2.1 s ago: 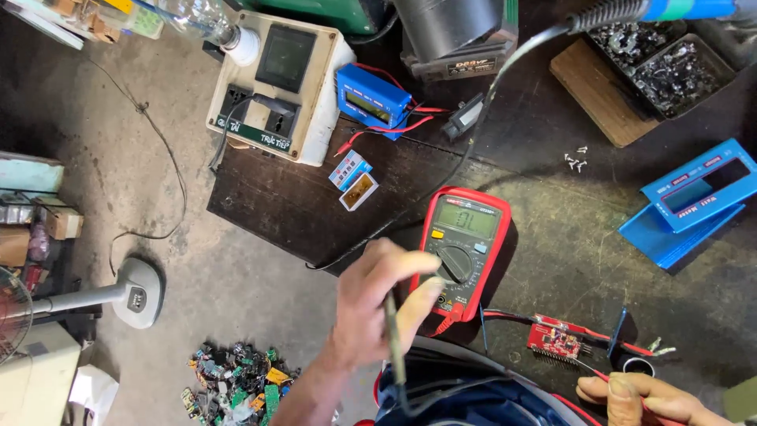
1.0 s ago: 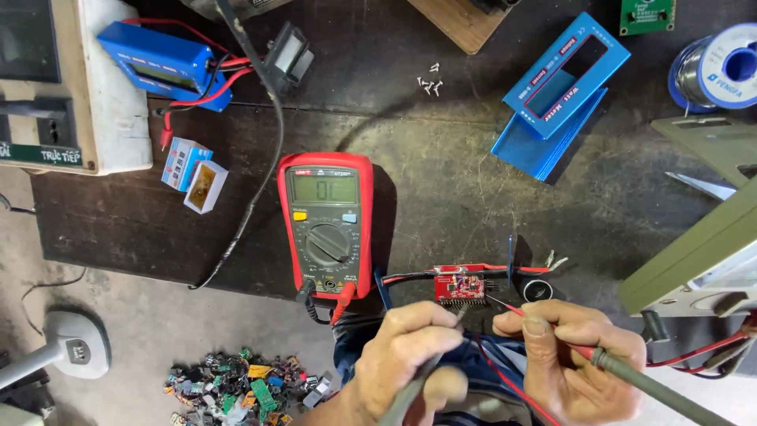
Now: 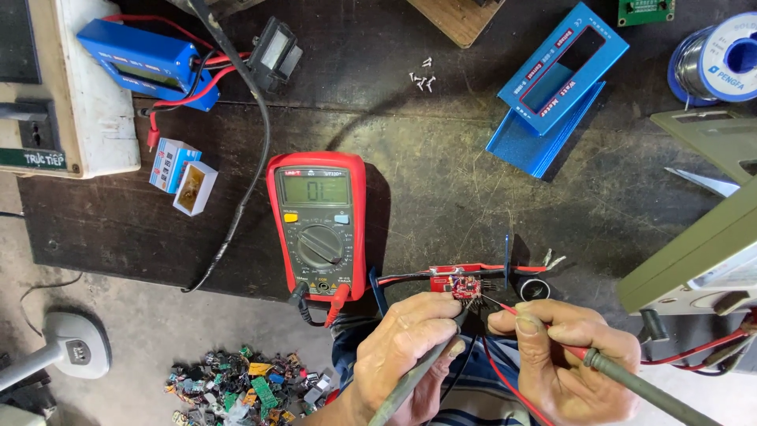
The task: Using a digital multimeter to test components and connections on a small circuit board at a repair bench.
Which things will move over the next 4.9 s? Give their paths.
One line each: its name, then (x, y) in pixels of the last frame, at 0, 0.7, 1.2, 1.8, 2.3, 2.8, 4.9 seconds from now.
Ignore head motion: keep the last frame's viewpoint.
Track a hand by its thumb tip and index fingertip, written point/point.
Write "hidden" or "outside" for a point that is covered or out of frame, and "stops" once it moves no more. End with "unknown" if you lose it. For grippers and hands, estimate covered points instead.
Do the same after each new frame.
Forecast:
red multimeter test probe: (601, 361) (600, 361) (600, 363) (587, 353) (565, 335) (595, 363) hidden
right hand: (526, 315)/(570, 328) (525, 313)/(570, 328) (523, 318)/(569, 329) (532, 309)/(567, 330) (527, 294)/(521, 314) (527, 314)/(570, 331) unknown

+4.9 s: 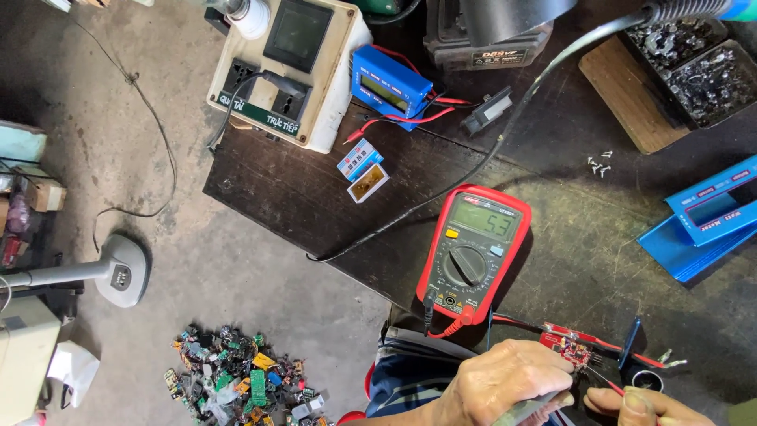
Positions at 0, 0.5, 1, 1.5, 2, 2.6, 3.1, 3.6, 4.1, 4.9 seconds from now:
grey-black multimeter test probe: (526, 409) (516, 410) (526, 403) (508, 405) (510, 410) (509, 407) (515, 404) (518, 400) (522, 400) (527, 395)
small black magnifying loupe: (645, 380) (645, 380) (645, 380) (645, 380) (610, 392) (598, 387) stops
left hand: (566, 394)/(569, 383) (565, 390)/(567, 378) (576, 393)/(576, 379) (555, 394)/(553, 379) (553, 398)/(551, 380) (546, 397)/(547, 379) (549, 395)/(548, 375) (553, 396)/(549, 376) (554, 399)/(550, 375) (561, 395)/(553, 369)

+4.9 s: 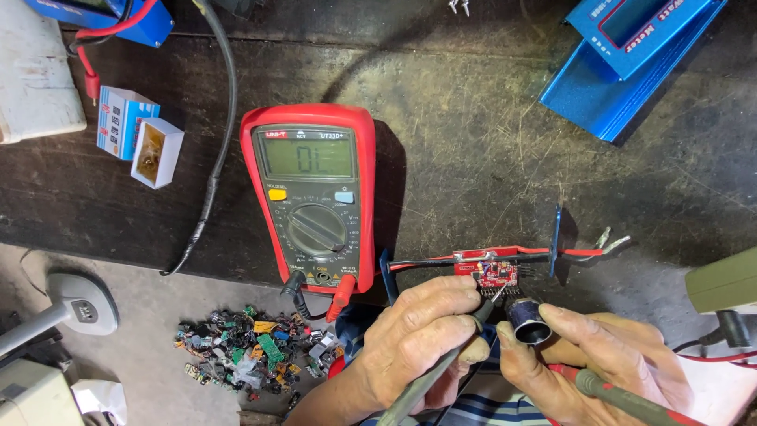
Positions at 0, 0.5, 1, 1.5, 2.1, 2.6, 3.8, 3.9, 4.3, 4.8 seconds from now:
grey-black multimeter test probe: (440, 369) (437, 364) (420, 378) (408, 398) (412, 396) stops
red multimeter test probe: (625, 398) (622, 394) (671, 353) outside outside (684, 395) (676, 387) (681, 391) (675, 389) (675, 384)
small black magnifying loupe: (529, 323) (533, 323) (586, 286) (568, 300) stops
left hand: (481, 351)/(466, 323) (480, 350)/(471, 319) (475, 349)/(468, 324) (469, 365)/(466, 338) (475, 373)/(471, 339) stops
right hand: (511, 314)/(552, 306) (552, 320)/(507, 321) (569, 294)/(581, 313) outside/(720, 403) (665, 412)/(641, 366) (602, 343)/(649, 352) (594, 335)/(642, 347) (599, 335)/(648, 349) (593, 332)/(641, 345) (591, 329)/(642, 343)

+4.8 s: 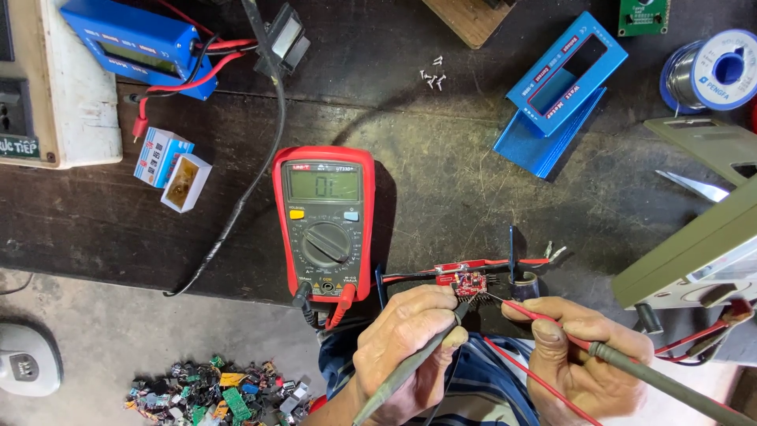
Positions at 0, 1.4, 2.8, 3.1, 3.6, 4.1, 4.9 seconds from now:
grey-black multimeter test probe: (409, 363) (407, 370) (405, 376) (413, 369) (413, 363) (427, 341) (436, 338)
red multimeter test probe: (608, 354) (599, 396) (553, 395) (548, 401) (555, 398) (554, 384) (554, 389)
small black magnifying loupe: (525, 285) (525, 285) (502, 313) (488, 320) (499, 334) (519, 356) (519, 364)
left hand: (459, 339)/(454, 319) (456, 341)/(453, 321) (456, 346)/(450, 325) (458, 337)/(451, 321) (455, 335)/(448, 317) (461, 317)/(447, 313) (465, 318)/(450, 316)
right hand: (545, 319)/(583, 325) (523, 321)/(561, 368) (487, 317)/(537, 371) (474, 326)/(522, 370) (483, 352)/(539, 377) (520, 328)/(542, 345) (508, 369)/(541, 362)

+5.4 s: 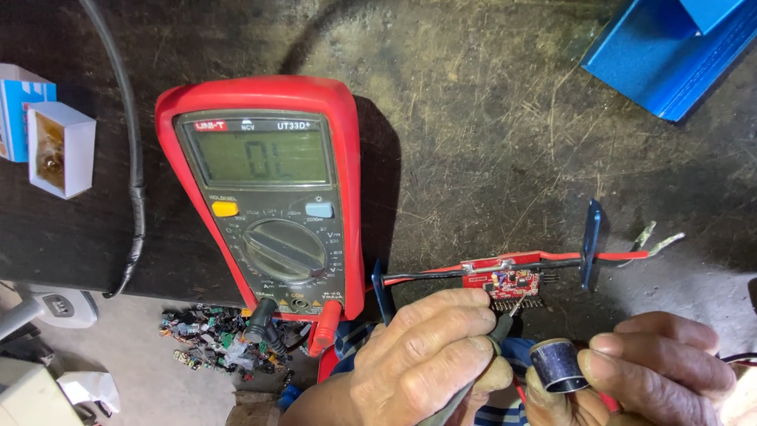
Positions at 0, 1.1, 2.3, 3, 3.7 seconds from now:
grey-black multimeter test probe: (465, 386) outside outside (258, 385) (269, 376)
red multimeter test probe: (610, 402) (633, 397) (709, 395) (628, 365) (611, 345)
small black magnifying loupe: (559, 366) (605, 339) (646, 302) (636, 290) (636, 290)
left hand: (511, 340)/(486, 347) outside/(205, 418) outside (220, 311)/(243, 344) (231, 309)/(267, 324)
right hand: (591, 359)/(614, 371) (578, 330)/(609, 334) (614, 301)/(635, 361) (625, 352)/(660, 371) (596, 356)/(622, 352)

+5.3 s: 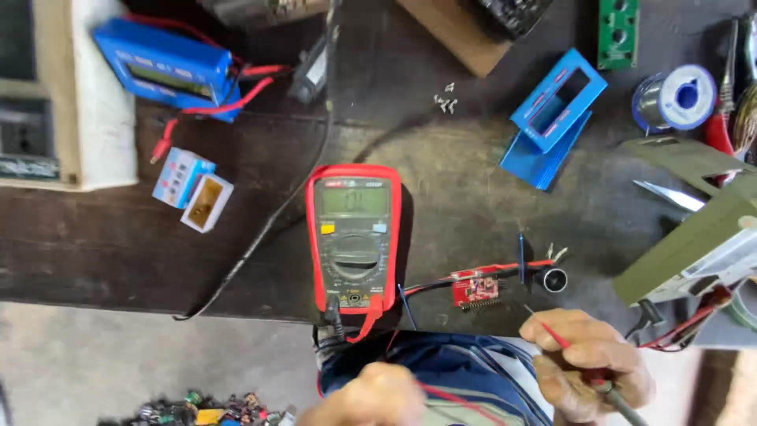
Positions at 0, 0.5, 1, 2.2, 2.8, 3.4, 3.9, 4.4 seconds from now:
grey-black multimeter test probe: hidden (370, 392) (342, 373) (446, 355) (447, 349) (446, 350) stops
red multimeter test probe: (603, 387) hidden hidden (608, 338) (603, 339) (602, 339) (600, 340) (585, 332)
left hand: (381, 408)/(394, 415) outside/(374, 394) (354, 382)/(363, 370) (484, 331)/(471, 305) (481, 323)/(470, 303) (485, 328)/(470, 304) (485, 327)/(471, 303) (486, 323)/(476, 304)

